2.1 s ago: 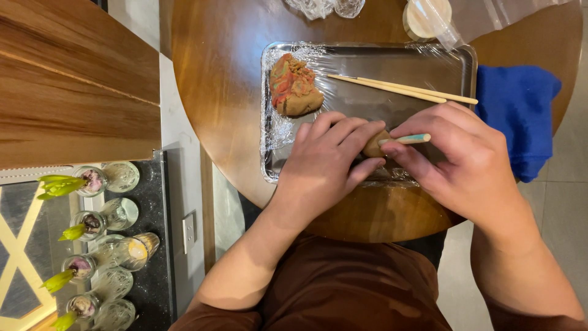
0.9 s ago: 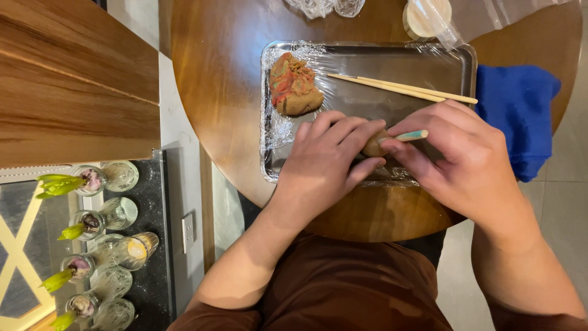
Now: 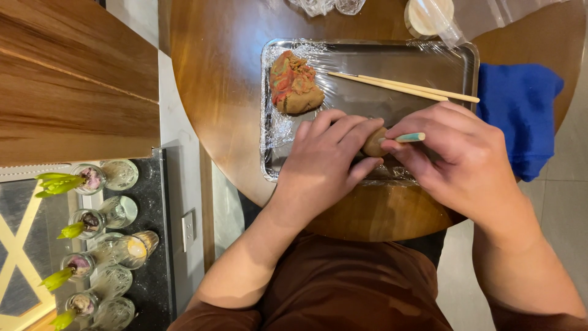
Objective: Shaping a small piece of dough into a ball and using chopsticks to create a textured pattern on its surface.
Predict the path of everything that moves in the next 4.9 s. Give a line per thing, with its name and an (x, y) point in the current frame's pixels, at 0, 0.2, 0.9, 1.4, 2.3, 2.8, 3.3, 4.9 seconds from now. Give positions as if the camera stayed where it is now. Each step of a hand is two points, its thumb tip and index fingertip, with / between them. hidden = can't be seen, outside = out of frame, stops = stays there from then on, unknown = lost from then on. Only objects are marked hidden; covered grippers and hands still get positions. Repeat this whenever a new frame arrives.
brown dough ball: (374, 143) (373, 143) (377, 142) (376, 142) (386, 146) stops
short pale straw: (404, 139) (403, 139) (436, 123) (437, 58) (425, 84) stops
pair of needle-tipped wooden chopsticks: (404, 87) (404, 87) (404, 87) (404, 87) (426, 111) (442, 194) (438, 207) outside
left hand: (379, 162)/(378, 124) (380, 162)/(378, 124) (380, 161)/(378, 124) (381, 166)/(379, 123) (379, 138)/(370, 109) (422, 181)/(420, 149) (426, 186)/(423, 163) (445, 328)/outside
right hand: (387, 141)/(394, 138) (386, 141)/(393, 138) (419, 121)/(423, 123) (433, 63)/(442, 58) (446, 144)/(444, 144) (432, 207)/(424, 204) (430, 206)/(420, 206) (496, 139)/(480, 153)

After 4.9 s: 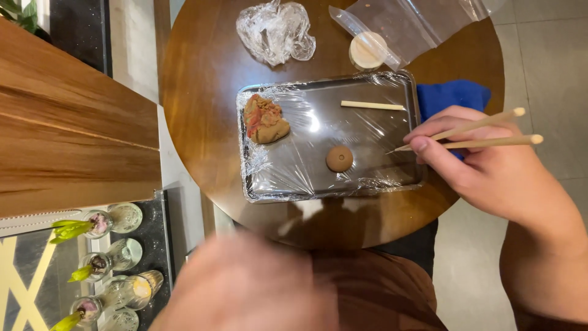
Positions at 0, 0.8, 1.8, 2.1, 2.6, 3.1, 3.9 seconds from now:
brown dough ball: (339, 158) (340, 155) (378, 202) (377, 215) stops
pair of needle-tipped wooden chopsticks: (469, 136) (504, 159) (525, 275) (509, 274) (504, 273) (501, 272) (498, 270)
left hand: (343, 270)/(333, 287) (352, 170)/(346, 135) (392, 233)/(373, 178) (393, 248)/(374, 195) (396, 247)/(372, 202) stops
right hand: (416, 142)/(411, 156) (456, 148)/(445, 148) (513, 253)/(488, 234) (514, 260)/(490, 246) (516, 269)/(490, 249) (507, 264)/(481, 247) (504, 261)/(484, 249)

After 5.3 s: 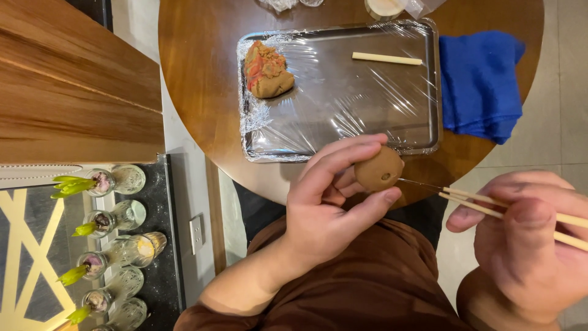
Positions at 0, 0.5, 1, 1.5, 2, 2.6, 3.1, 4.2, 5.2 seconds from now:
pair of needle-tipped wooden chopsticks: (517, 214) (515, 213) (555, 130) outside (555, 179) (522, 189) (516, 187) (510, 190) (509, 189)
right hand: (534, 203)/(503, 196) (537, 199)/(500, 195) outside/(574, 121) outside/(572, 105) outside/(565, 161) (528, 172)/(501, 173) (527, 173)/(499, 172) (516, 167)/(487, 175) (513, 165)/(482, 174)

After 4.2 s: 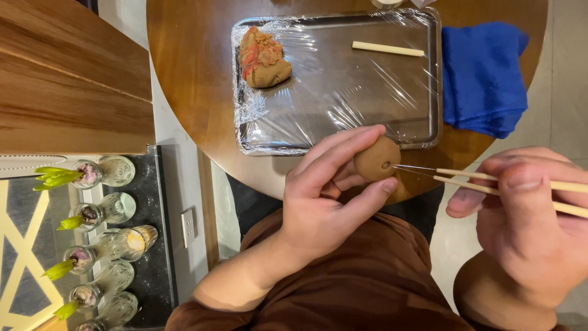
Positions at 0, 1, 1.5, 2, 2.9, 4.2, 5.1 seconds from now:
brown dough ball: (378, 158) (378, 159) (379, 161) (381, 164) (383, 167) stops
left hand: (391, 183)/(377, 135) (391, 185)/(376, 136) (392, 189)/(379, 139) (395, 193)/(379, 140) (395, 196)/(379, 145) (397, 198)/(382, 146) (399, 198)/(384, 147)
right hand: (522, 164)/(491, 171) (519, 162)/(486, 171) (520, 163)/(488, 173) (524, 167)/(494, 176) (528, 171)/(497, 178) (526, 174)/(497, 181) (526, 170)/(485, 187)

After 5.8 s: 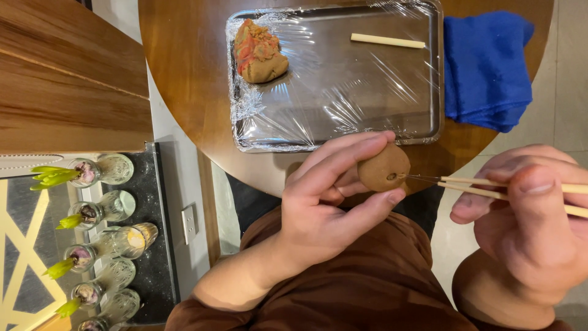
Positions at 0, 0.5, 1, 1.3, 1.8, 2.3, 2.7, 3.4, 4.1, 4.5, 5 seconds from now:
brown dough ball: (384, 167) (383, 167) (379, 161) (369, 142) (370, 143) (371, 148) (376, 151) (359, 139) (372, 145) stops
pair of needle-tipped wooden chopsticks: (516, 191) (518, 192) (527, 180) (583, 105) outside outside (586, 102) (547, 203) outside outside outside
left hand: (396, 196)/(381, 143) (396, 195)/(380, 143) (391, 194)/(375, 136) (378, 169)/(364, 111) (369, 157)/(369, 115) (374, 163)/(373, 120) (380, 175)/(374, 120) (373, 165)/(358, 111) (382, 175)/(367, 122) stops
right hand: (533, 168)/(495, 178) (536, 169)/(498, 182) (576, 162)/(537, 163) outside outside/(586, 81) outside outside (514, 158)/(508, 158) outside/(572, 104) (582, 103)/(573, 103) (574, 105)/(568, 102)

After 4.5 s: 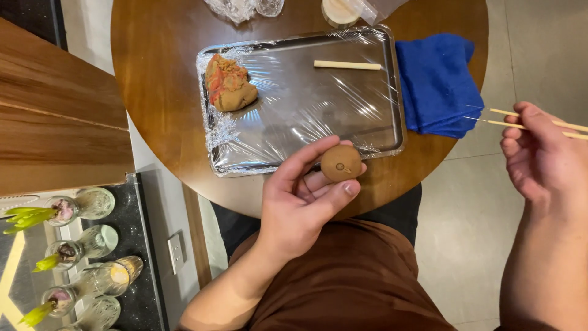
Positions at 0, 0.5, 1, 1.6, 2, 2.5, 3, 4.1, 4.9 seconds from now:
brown dough ball: (341, 163) (340, 164) (342, 165) (349, 165) (352, 165) (361, 175) (361, 179) (357, 179) (353, 174)
pair of needle-tipped wooden chopsticks: (542, 125) (541, 126) (537, 124) (511, 174) (498, 223) (493, 234) (488, 235) (487, 237) (488, 219)
left hand: (352, 190)/(336, 142) (351, 191)/(335, 142) (353, 193)/(336, 142) (358, 195)/(344, 138) (361, 197)/(347, 134) (379, 201)/(361, 145) (380, 205)/(362, 151) (376, 203)/(359, 154) (372, 196)/(352, 146)
right hand: (526, 108)/(519, 108) (520, 110)/(515, 107) (520, 109)/(511, 115) (548, 172)/(521, 159) (509, 218)/(494, 199) (495, 227)/(486, 210) (484, 230)/(481, 211) (503, 241)/(488, 216) (493, 211)/(482, 200)

